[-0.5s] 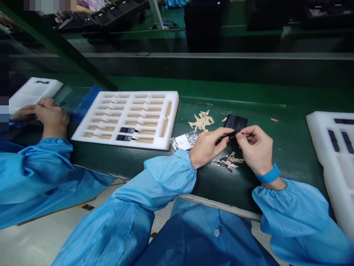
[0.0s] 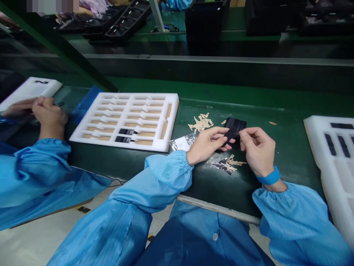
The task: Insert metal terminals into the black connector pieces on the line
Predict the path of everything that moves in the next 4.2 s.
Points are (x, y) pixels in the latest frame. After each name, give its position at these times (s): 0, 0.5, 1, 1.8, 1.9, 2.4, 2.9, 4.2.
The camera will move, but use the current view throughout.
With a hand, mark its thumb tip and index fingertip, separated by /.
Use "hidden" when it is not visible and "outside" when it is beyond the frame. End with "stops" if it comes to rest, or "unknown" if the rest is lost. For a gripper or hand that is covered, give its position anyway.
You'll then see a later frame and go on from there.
right hand: (241, 132)/(241, 135) (236, 135)/(239, 137) (236, 138)/(237, 139) (243, 132)/(245, 134) (243, 132)/(245, 135) (242, 132)/(244, 136) (244, 130)/(242, 128) (243, 132)/(237, 127)

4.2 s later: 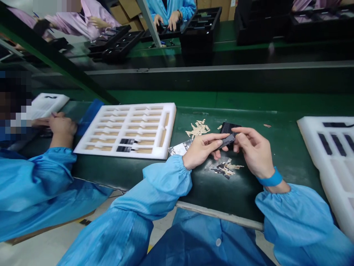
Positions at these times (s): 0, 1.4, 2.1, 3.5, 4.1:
black flat connector piece: (227, 140) (271, 95) stops
black flat connector piece: hidden (229, 139) (219, 134) (218, 138) (215, 137)
left hand: (225, 142)/(229, 135) (214, 131)/(221, 135) (218, 134)/(218, 135) (227, 143)/(222, 143) (221, 140)/(219, 141)
right hand: (236, 136)/(232, 131) (233, 143)/(233, 139) (227, 148)/(229, 142) (226, 140)/(228, 140) (223, 145)/(224, 146)

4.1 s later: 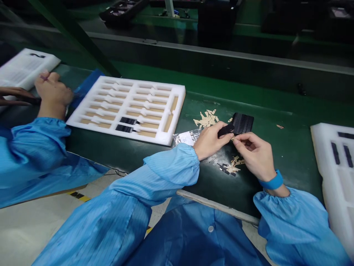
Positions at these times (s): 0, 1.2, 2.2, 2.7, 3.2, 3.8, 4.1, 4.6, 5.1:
black flat connector piece: (226, 130) (225, 132) (211, 116) (232, 135) (229, 132) (234, 137) stops
small beige-backed terminal strip: (233, 138) (236, 138) (221, 136) (239, 136) (241, 135) (238, 139) hidden hidden hidden
left hand: (233, 135)/(229, 135) (234, 136)/(229, 139) (221, 116)/(219, 118) (231, 138)/(232, 134) (234, 139)/(234, 133) (234, 146)/(240, 137) stops
right hand: (234, 140)/(234, 141) (240, 139)/(240, 139) (229, 141)/(228, 143) (242, 134)/(238, 144) (240, 137)/(244, 137) (237, 139)/(240, 139) stops

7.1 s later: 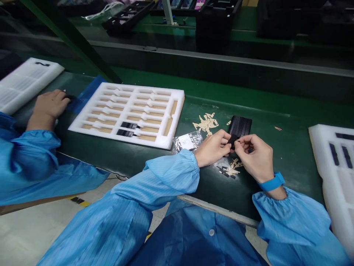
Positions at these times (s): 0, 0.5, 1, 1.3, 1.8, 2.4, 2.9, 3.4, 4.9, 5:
black flat connector piece: (233, 139) (236, 141) (234, 141) (235, 139) (240, 139) (240, 142) (244, 141) (248, 143) (242, 146) (240, 144)
left hand: (232, 147)/(231, 141) (235, 148)/(233, 143) (233, 146)/(236, 140) (233, 142)/(233, 138) (238, 143)/(232, 138) (238, 142)/(238, 138) (236, 141)/(236, 138) (237, 142)/(237, 140) (239, 145)/(245, 139) (239, 144)/(242, 140)
right hand: (237, 143)/(238, 144) (239, 143)/(243, 145) (239, 141)/(242, 142) (250, 135)/(250, 135) (241, 139)/(244, 141) (241, 140)/(242, 140) (248, 136)/(248, 136) (248, 135)/(249, 138) (241, 142)/(234, 138) (236, 144)/(234, 136)

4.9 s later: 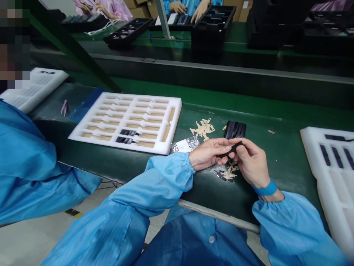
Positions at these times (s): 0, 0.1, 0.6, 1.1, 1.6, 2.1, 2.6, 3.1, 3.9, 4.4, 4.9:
black flat connector piece: (231, 149) (229, 147) (223, 145) (244, 117) (254, 104) (254, 104) (254, 104) (254, 104) (254, 104) hidden hidden
black flat connector piece: hidden hidden hidden hidden (231, 140) (216, 135) (221, 139) (222, 143) (224, 144) (214, 131) (221, 142)
small beige-backed terminal strip: hidden hidden hidden hidden hidden hidden (233, 156) (227, 153) (228, 149) (230, 144) (228, 146)
left hand: (234, 148)/(239, 142) (234, 147)/(237, 144) (229, 145)/(232, 142) (222, 135)/(225, 140) (221, 133)/(222, 138) (220, 136)/(220, 134) (228, 143)/(227, 140) (226, 149)/(220, 149) (222, 149)/(224, 149) (213, 137)/(217, 130) (225, 146)/(223, 146)
right hand: (235, 146)/(229, 142) (231, 148)/(229, 140) (233, 143)/(233, 140) (250, 133)/(251, 131) (240, 141)/(239, 140) (230, 154)/(231, 153) (231, 149)/(232, 152) (227, 160)/(228, 155) (229, 149)/(228, 149) (234, 149)/(232, 149) (232, 148)/(231, 149)

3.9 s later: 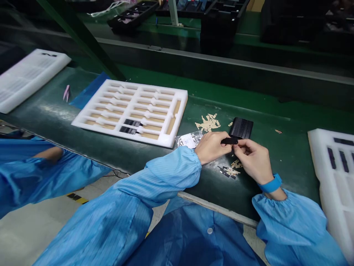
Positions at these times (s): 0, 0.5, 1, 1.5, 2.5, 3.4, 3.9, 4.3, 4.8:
black flat connector piece: (230, 140) (220, 127) (227, 138) (212, 118) (229, 133) (235, 139) stops
small beige-backed terminal strip: (233, 146) (236, 141) (234, 142) (234, 137) (245, 138) hidden hidden hidden hidden
left hand: (227, 145)/(230, 146) (219, 133)/(223, 126) (231, 143)/(228, 143) (223, 123)/(221, 125) (234, 143)/(232, 135) (235, 146)/(241, 143) (236, 146)/(240, 143) (236, 147)/(240, 143) (234, 142)/(234, 143)
right hand: (234, 146)/(233, 146) (239, 146)/(237, 146) (238, 145)/(237, 146) (239, 143)/(236, 142) (242, 140)/(245, 143) (238, 142)/(240, 143) (238, 142)/(240, 143) (238, 142)/(240, 144) (242, 140)/(245, 141)

